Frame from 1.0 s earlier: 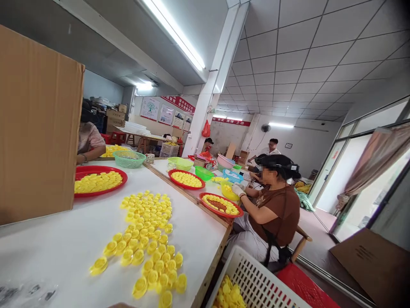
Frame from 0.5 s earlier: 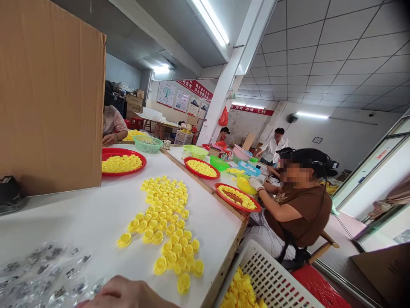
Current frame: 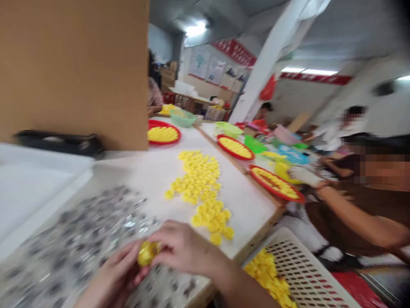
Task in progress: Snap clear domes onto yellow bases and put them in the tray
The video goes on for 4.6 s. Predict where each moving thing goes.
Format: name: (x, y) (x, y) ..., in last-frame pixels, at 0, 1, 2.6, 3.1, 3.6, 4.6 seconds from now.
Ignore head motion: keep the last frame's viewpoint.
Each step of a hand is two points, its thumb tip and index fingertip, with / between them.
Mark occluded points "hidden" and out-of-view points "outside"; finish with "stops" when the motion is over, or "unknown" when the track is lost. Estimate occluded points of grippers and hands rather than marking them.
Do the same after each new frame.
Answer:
yellow base with clear dome: (147, 252) (146, 250) outside hidden hidden hidden
left hand: (151, 239)/(156, 241) (142, 250)/(150, 239) outside outside outside (131, 231)/(140, 227)

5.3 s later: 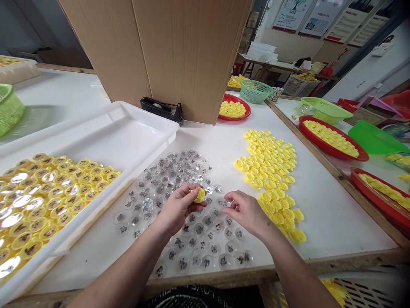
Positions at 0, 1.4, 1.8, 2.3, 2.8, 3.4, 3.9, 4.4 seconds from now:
yellow plastic base: (199, 195) (212, 207) (211, 206) (209, 204) (213, 203) (180, 180) hidden hidden
clear printed dome: (222, 203) (215, 207) (214, 207) (213, 206) (213, 200) (181, 178) hidden hidden
left hand: (200, 189)/(202, 190) (213, 210)/(217, 196) (210, 209)/(216, 195) (214, 207)/(212, 194) (214, 210)/(215, 203) (180, 181)/(179, 171) (83, 147)/(81, 148) (81, 136)/(80, 135)
right hand: (225, 208)/(224, 202) (217, 214)/(214, 203) (218, 212)/(212, 204) (217, 211)/(210, 203) (217, 209)/(217, 202) unknown

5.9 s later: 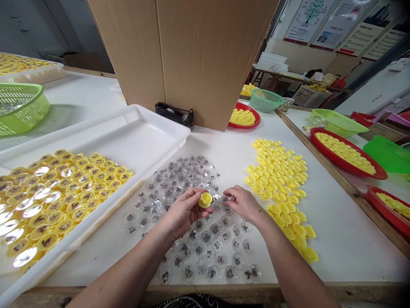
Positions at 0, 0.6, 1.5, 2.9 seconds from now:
yellow plastic base: (205, 200) (211, 205) (216, 214) (218, 216)
clear printed dome: (226, 198) (227, 207) (220, 213) (223, 215)
left hand: (201, 193)/(205, 193) (206, 200)/(213, 195) (216, 207)/(220, 206) (217, 208)/(220, 210)
right hand: (226, 202)/(222, 197) (233, 208)/(230, 203) (226, 218)/(215, 208) (225, 221)/(220, 213)

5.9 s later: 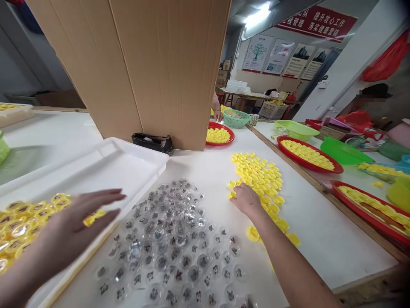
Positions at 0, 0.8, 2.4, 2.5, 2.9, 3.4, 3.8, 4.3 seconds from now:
yellow plastic base: (233, 196) (186, 232) (193, 238) (193, 237) (186, 230) (192, 234) (199, 242) (196, 249)
clear printed dome: hidden hidden hidden hidden (224, 232) (214, 235) (204, 235) (200, 246)
right hand: (235, 197)/(234, 195) (217, 193)/(220, 189) (262, 199)/(265, 199) (262, 199)/(262, 200) (228, 233)/(223, 229) (220, 240)/(214, 233) (207, 242)/(199, 233) (205, 254)/(195, 245)

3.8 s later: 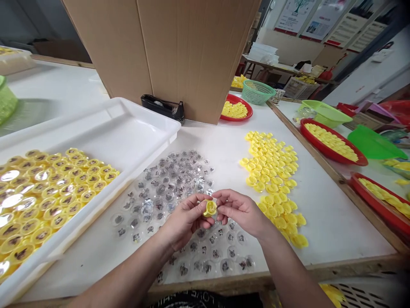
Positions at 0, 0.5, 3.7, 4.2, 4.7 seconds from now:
clear printed dome: (217, 203) (212, 211) hidden hidden hidden
left hand: (209, 202)/(211, 200) (211, 203)/(213, 206) (88, 144)/(83, 149) unknown
right hand: (219, 209)/(212, 200) (216, 219)/(208, 210) unknown

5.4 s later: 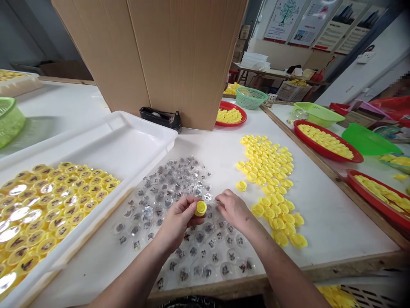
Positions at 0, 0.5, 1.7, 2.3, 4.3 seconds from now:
clear printed dome: (217, 204) (209, 205) (208, 214) (205, 214) hidden
left hand: (200, 201)/(200, 202) (201, 203)/(207, 204) (207, 213)/(207, 206) (211, 219)/(208, 208) (65, 154)/(65, 154)
right hand: (220, 206)/(214, 204) (213, 211)/(206, 204) (213, 217)/(204, 209) (213, 218)/(202, 211) unknown

